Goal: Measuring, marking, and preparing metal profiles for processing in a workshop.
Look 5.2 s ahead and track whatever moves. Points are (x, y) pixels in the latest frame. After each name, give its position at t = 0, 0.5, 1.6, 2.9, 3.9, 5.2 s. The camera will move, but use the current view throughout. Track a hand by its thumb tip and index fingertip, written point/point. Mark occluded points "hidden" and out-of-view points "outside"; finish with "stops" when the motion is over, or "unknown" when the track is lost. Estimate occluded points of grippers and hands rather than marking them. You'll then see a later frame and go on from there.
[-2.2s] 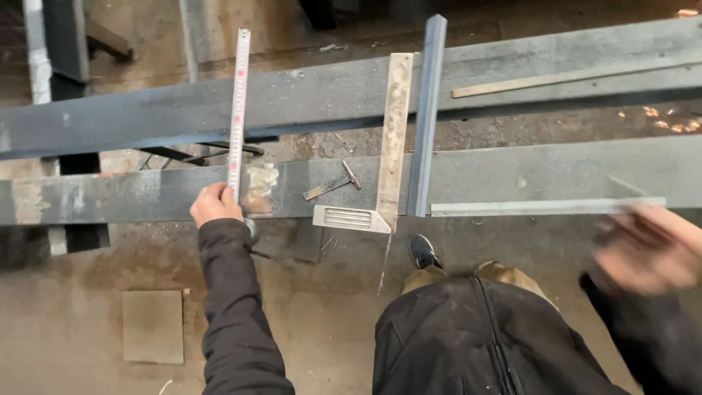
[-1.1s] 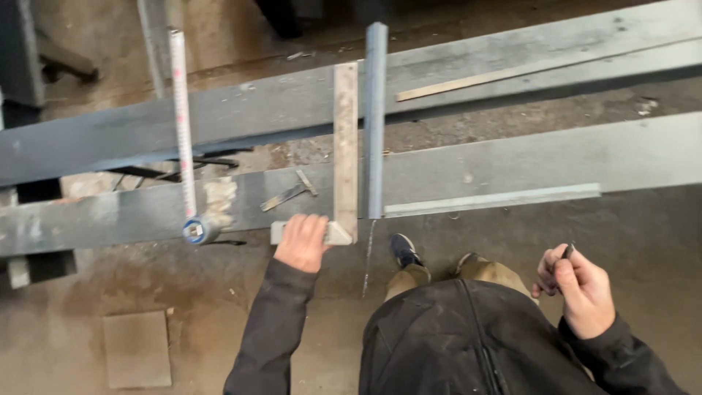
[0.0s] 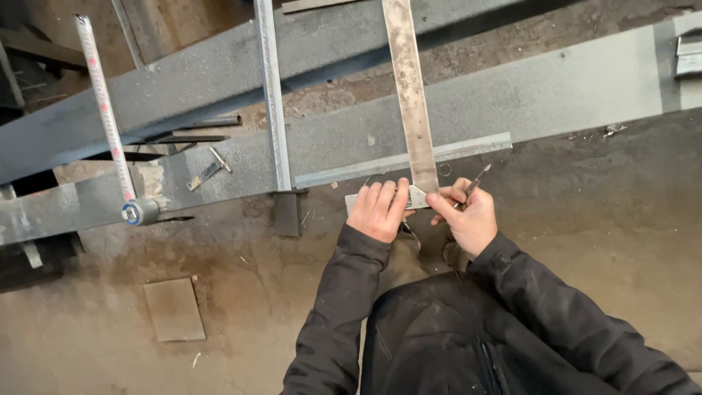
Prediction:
metal scriber with ring end: (474, 185) (477, 181) (481, 181) (478, 180) (449, 179) (456, 168)
left hand: (416, 204)/(404, 176) (419, 198)/(414, 167) (421, 198)/(426, 162) stops
right hand: (433, 195)/(462, 205) (436, 187)/(465, 198) (438, 191)/(468, 200) (435, 190)/(467, 199) (453, 186)/(449, 173) (461, 173)/(459, 163)

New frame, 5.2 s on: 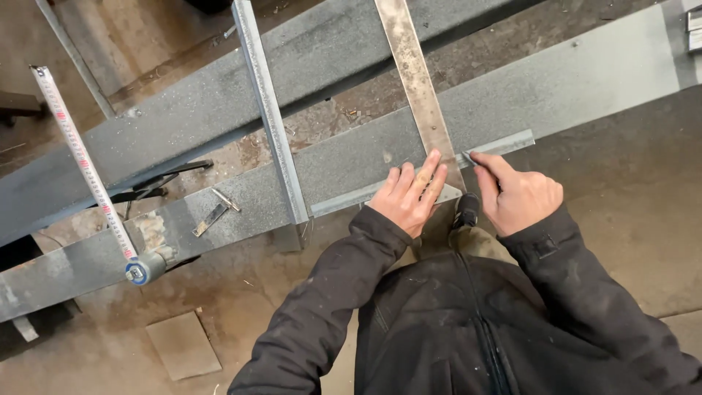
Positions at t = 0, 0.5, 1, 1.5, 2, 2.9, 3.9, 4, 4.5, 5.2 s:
large steel try square: (422, 101) (425, 96) (424, 99) (425, 103) (422, 97) (418, 99) (221, 167) (228, 150) (244, 148) (243, 156)
metal scriber with ring end: (476, 165) (477, 209) (478, 176) (480, 174) (476, 174) (518, 159) (455, 190) (444, 196) (427, 216) (467, 121)
blue-grey metal profile: (271, 112) (271, 112) (271, 112) (271, 112) (271, 112) (271, 112) (271, 112) (271, 112) (271, 112) (289, 100)
left hand: (443, 196)/(446, 161) (444, 197)/(445, 160) (444, 196)/(445, 161) (444, 196)/(447, 162) (443, 191)/(445, 158) (437, 202)/(429, 172) (265, 249)/(245, 232) (258, 230)/(243, 212) (277, 226)/(251, 204) (301, 117)/(279, 103)
right hand: (482, 168)/(479, 158) (490, 206)/(496, 204) (475, 170)/(475, 164) (480, 180)/(486, 174) (477, 166)/(476, 162) (522, 161)/(505, 182) (453, 186)/(453, 198) (447, 193)/(446, 206) (433, 210)/(435, 221) (492, 112)/(486, 102)

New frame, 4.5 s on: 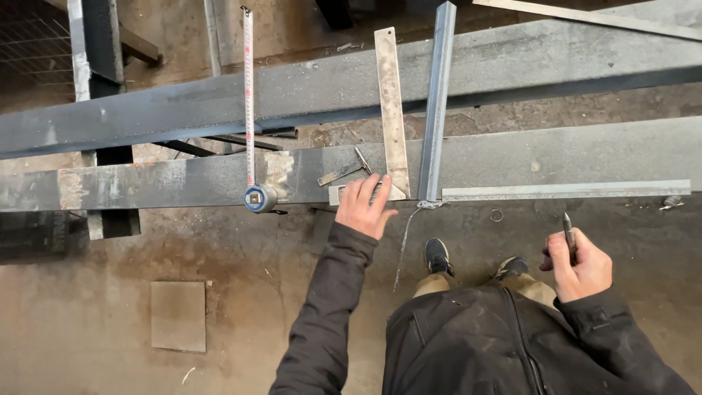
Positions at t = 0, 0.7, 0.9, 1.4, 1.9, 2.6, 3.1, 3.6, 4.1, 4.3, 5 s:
tape measure with blue and grey case: (259, 199) (259, 199) (259, 199) (259, 199) (259, 199) (259, 199) (259, 199) (259, 199) (252, 204) (272, 217) outside
metal scriber with ring end: (569, 236) (629, 167) (634, 171) (674, 164) stops
blue-grey metal profile: (437, 102) (435, 104) (439, 109) (472, 119) (460, 143) (512, 165) (481, 178) (468, 176) (456, 168) stops
left hand: (391, 208)/(388, 178) (440, 123)/(427, 104) (440, 131)/(429, 115) (484, 132)/(474, 105) (497, 162)/(475, 145) (502, 169)/(493, 156) (460, 184)/(456, 181) (456, 181)/(450, 180) (275, 195)/(233, 198) (292, 208)/(269, 207) (522, 243)/(533, 231)
right hand: (554, 238)/(550, 250) (644, 167)/(645, 156) (636, 178)/(645, 150) (587, 216)/(544, 205) (583, 233)/(578, 207) outside/(654, 159) (612, 197)/(616, 165) (563, 184)/(563, 164) (545, 178)/(550, 157) (502, 247)/(499, 222) (657, 272)/(655, 241)

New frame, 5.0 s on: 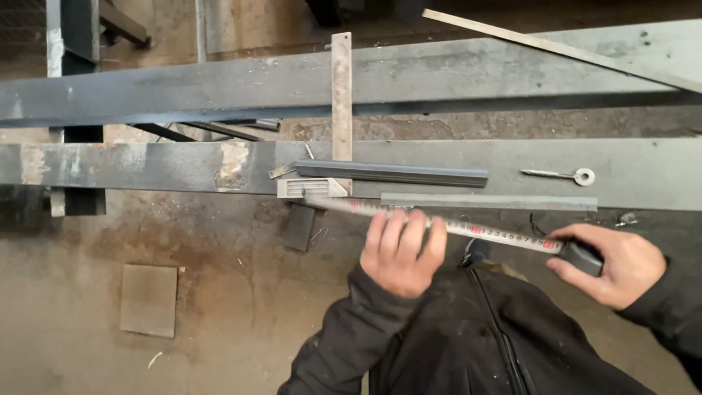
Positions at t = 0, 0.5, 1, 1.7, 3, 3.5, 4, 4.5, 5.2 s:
tape measure with blue and grey case: (581, 257) (597, 209) (569, 197) (569, 192) (570, 192) (548, 185) (548, 182) (570, 232) (342, 301)
left hand: (428, 230)/(433, 217) (402, 183)/(394, 187) (418, 172)/(398, 171) (419, 168)/(398, 167) (415, 172)/(397, 172) (396, 170)/(377, 171) (394, 169)/(374, 169) (370, 206)/(360, 206) (329, 282)/(328, 279)
right hand: (556, 266)/(557, 239) (570, 210)/(580, 197) (567, 178)/(587, 187) (569, 171)/(588, 180) (570, 173)/(588, 180) (549, 166)/(568, 174) (550, 165)/(568, 173) (544, 239)/(557, 185) (350, 299)/(322, 250)

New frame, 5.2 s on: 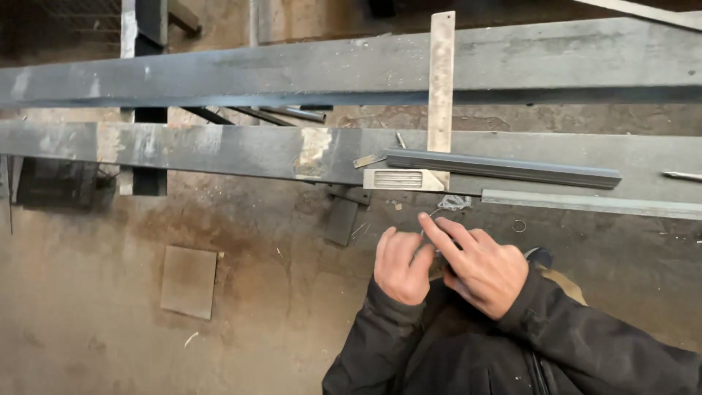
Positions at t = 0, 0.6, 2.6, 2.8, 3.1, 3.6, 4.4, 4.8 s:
tape measure with blue and grey case: (448, 267) (426, 269) hidden hidden hidden outside (545, 339) (467, 247)
left hand: (436, 246)/(432, 244) (420, 250)/(427, 244) (376, 197)/(376, 190) (365, 158)/(363, 151) (373, 158)/(369, 145) (422, 157)/(421, 159) (543, 295)/(557, 303) (493, 251)/(476, 245)
right hand: (449, 268)/(425, 214) (417, 274)/(411, 220) unknown

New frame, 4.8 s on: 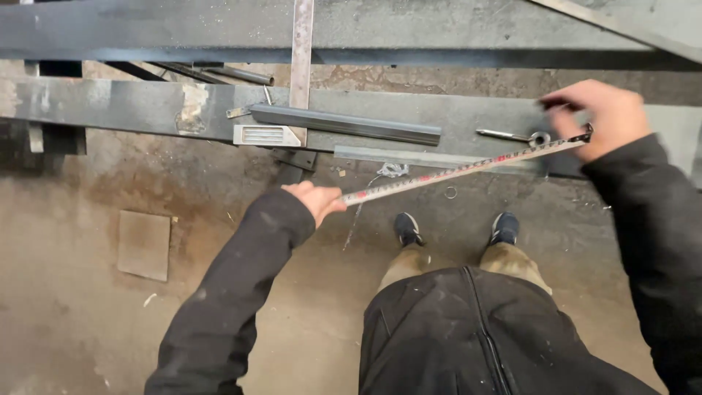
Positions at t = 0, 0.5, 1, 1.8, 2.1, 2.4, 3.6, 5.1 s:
tape measure with blue and grey case: (320, 205) (353, 150) (352, 134) (335, 339) (322, 316) (357, 324) (361, 381) (398, 378)
light grey metal profile: (433, 160) (433, 160) (433, 160) (433, 160) (433, 160) (425, 156) (456, 332) (614, 285)
left hand: (341, 207)/(332, 203) (367, 150)/(353, 148) (368, 128)/(349, 131) (336, 336)/(336, 325) (325, 311)/(326, 309) (340, 318)/(338, 310) (311, 329)/(336, 323) (382, 297)/(404, 314)
right hand: (562, 115)/(550, 100) (524, 140)/(538, 142) (523, 126)/(539, 130) (446, 238)/(447, 222) (454, 211)/(456, 198) (441, 167)/(442, 158) (569, 373)/(557, 291) outside

